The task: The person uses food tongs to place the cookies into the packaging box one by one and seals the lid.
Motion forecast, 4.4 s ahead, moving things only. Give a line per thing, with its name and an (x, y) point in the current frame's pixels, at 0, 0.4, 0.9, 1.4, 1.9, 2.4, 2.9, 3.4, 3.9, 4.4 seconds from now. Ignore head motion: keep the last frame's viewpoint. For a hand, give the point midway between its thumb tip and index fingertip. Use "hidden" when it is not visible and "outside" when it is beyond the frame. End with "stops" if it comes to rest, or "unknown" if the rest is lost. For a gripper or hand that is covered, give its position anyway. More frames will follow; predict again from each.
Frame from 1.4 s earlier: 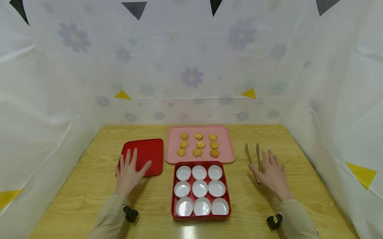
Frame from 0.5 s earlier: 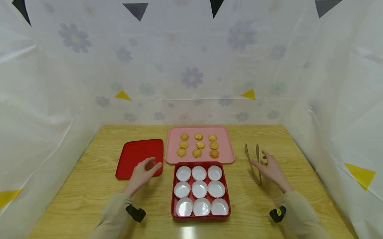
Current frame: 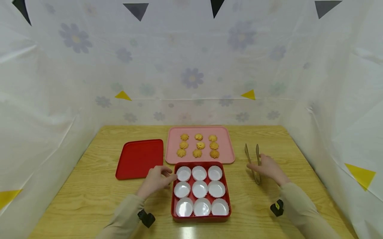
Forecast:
metal food tongs: (254, 162) (254, 162) (254, 162) (254, 162) (254, 163) (252, 159) (253, 157) (249, 155) (242, 155) (236, 155)
right hand: (256, 160) (255, 164) (254, 166) (254, 168) (256, 168) (258, 166) (259, 161) (254, 159) (247, 161) (241, 158)

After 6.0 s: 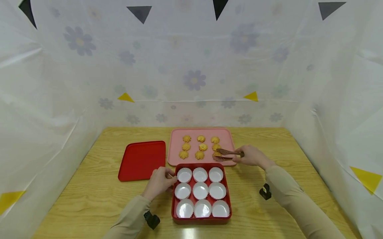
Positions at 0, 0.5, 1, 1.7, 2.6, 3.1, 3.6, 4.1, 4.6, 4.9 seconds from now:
metal food tongs: (230, 155) (229, 155) (229, 155) (230, 154) (225, 154) (215, 159) (206, 167) (200, 171) stops
ridged golden cookie: (217, 155) (217, 155) (217, 155) (217, 153) (210, 152) (200, 159) (190, 168) (186, 172) (186, 173) (185, 176)
right hand: (235, 157) (234, 157) (234, 157) (234, 155) (230, 156) (221, 161) (211, 170) (207, 173) (206, 175) (206, 176)

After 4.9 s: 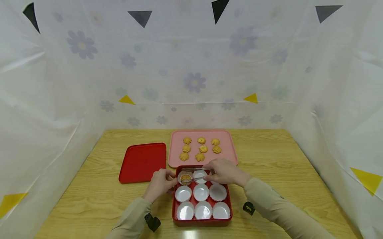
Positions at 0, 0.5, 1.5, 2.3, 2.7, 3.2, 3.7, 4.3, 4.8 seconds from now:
metal food tongs: (199, 174) (200, 174) (215, 159) (228, 151) (230, 149) (229, 148) (227, 147) stops
right hand: (207, 178) (208, 176) (220, 165) (233, 154) (235, 154) (235, 154) (233, 153) stops

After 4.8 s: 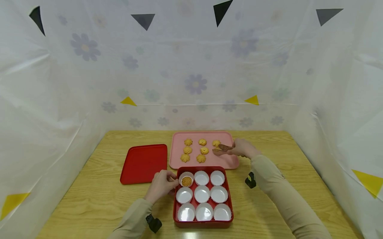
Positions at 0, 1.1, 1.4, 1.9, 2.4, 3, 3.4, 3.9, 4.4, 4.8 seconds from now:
metal food tongs: (226, 149) (225, 149) (225, 149) (226, 149) (227, 148) (228, 149) (230, 151) (228, 157) (225, 164) (222, 169)
swirled golden cookie: (217, 151) (218, 150) (218, 150) (218, 149) (218, 148) (218, 147) (217, 149) (213, 155) (208, 163) (205, 170)
right hand: (232, 154) (232, 153) (232, 153) (233, 155) (233, 154) (234, 155) (235, 156) (234, 160) (230, 169) (227, 173)

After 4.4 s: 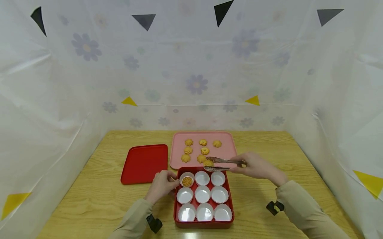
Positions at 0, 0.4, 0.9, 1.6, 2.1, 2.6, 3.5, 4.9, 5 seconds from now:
metal food tongs: (226, 164) (222, 169) (219, 172) (215, 174) (214, 174) (216, 174) (222, 160) (231, 148) (231, 148)
swirled golden cookie: (208, 163) (205, 170) (204, 173) (202, 176) (202, 179) stops
right hand: (231, 169) (228, 174) (226, 177) (222, 179) (221, 178) (224, 180) (228, 164) (236, 152) (236, 152)

